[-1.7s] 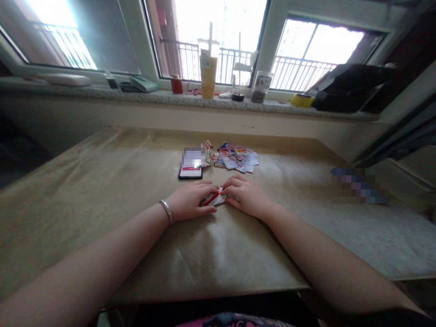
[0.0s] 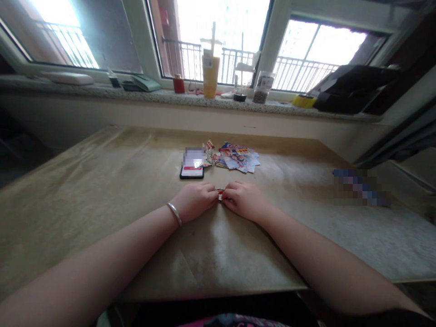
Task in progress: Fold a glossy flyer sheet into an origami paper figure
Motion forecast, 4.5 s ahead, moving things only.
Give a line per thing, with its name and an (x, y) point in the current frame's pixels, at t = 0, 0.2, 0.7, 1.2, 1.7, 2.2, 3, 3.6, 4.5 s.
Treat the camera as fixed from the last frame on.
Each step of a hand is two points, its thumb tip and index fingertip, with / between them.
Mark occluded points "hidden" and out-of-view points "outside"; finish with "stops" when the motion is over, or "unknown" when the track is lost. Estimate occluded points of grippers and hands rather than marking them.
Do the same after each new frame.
right hand: (224, 200)/(224, 199) (224, 197)/(223, 199) (224, 195)/(224, 197) (224, 195)/(227, 197) (224, 195)/(227, 195) (226, 196)/(225, 198) (226, 195)/(224, 198) (226, 196)/(223, 198) (233, 197)/(230, 200)

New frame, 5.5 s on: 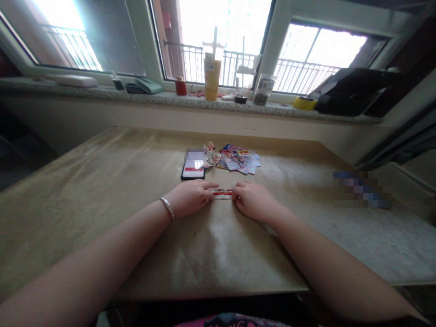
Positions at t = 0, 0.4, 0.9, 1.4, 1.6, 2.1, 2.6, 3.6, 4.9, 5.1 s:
left hand: (210, 196)/(219, 196) (208, 197)/(214, 198) (219, 198)/(219, 194) (217, 196)/(215, 199) (218, 197)/(214, 200) (217, 195)/(214, 200) (217, 192)/(216, 195) (217, 196)/(216, 195) stops
right hand: (238, 198)/(235, 201) (230, 197)/(229, 196) (225, 200)/(224, 198) (225, 199)/(223, 200) (225, 199)/(225, 198) (223, 194)/(223, 194) (224, 190)/(223, 191) (225, 196)/(225, 193) (228, 197)/(230, 199) (231, 197)/(234, 200)

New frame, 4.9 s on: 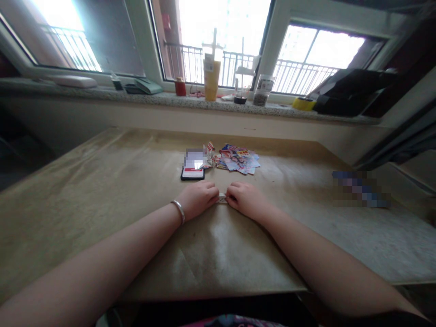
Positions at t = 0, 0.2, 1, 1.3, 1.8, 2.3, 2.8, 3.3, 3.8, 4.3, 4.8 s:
left hand: (217, 197)/(212, 199) (217, 197)/(212, 200) (210, 192)/(212, 194) (211, 194)/(215, 198) (219, 199)/(218, 197) (214, 197)/(218, 197) (212, 199)/(217, 200) (212, 198)/(217, 200) (218, 201)/(217, 202) (218, 205)/(219, 207) (218, 204)/(222, 200)
right hand: (228, 198)/(229, 200) (231, 197)/(233, 200) (233, 192)/(230, 193) (229, 194)/(228, 191) (227, 195)/(225, 196) (225, 196)/(225, 197) (225, 199)/(226, 201) (223, 197)/(225, 198) (227, 199)/(229, 202) (231, 198)/(226, 200) (226, 196)/(221, 198)

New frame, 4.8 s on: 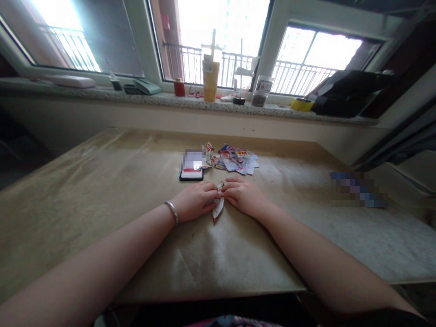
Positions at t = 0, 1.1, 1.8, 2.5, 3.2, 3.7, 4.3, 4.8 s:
left hand: (217, 205)/(221, 200) (217, 206)/(224, 202) (217, 205)/(218, 200) (213, 200)/(217, 199) (214, 205)/(216, 201) (217, 201)/(214, 199) stops
right hand: (225, 197)/(220, 198) (224, 192)/(221, 187) (227, 200)/(224, 200) stops

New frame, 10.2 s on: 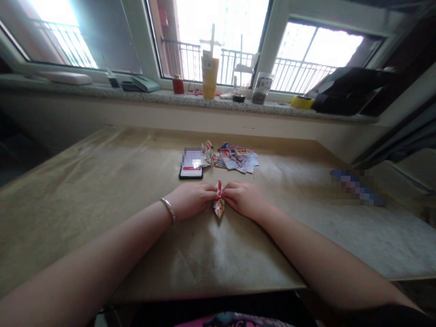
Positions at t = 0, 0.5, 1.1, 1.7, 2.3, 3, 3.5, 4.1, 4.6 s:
left hand: (208, 199)/(221, 200) (204, 201)/(218, 200) (207, 200)/(217, 202) (215, 197)/(214, 196) (215, 199)/(216, 194) (214, 197)/(215, 197) (215, 196)/(217, 191) stops
right hand: (223, 198)/(220, 199) (229, 199)/(220, 200) (232, 198)/(223, 201) (224, 198)/(222, 194) (220, 202)/(221, 196) (220, 202)/(220, 197) (222, 197)/(222, 196) (221, 197)/(223, 196) (226, 192)/(227, 193)

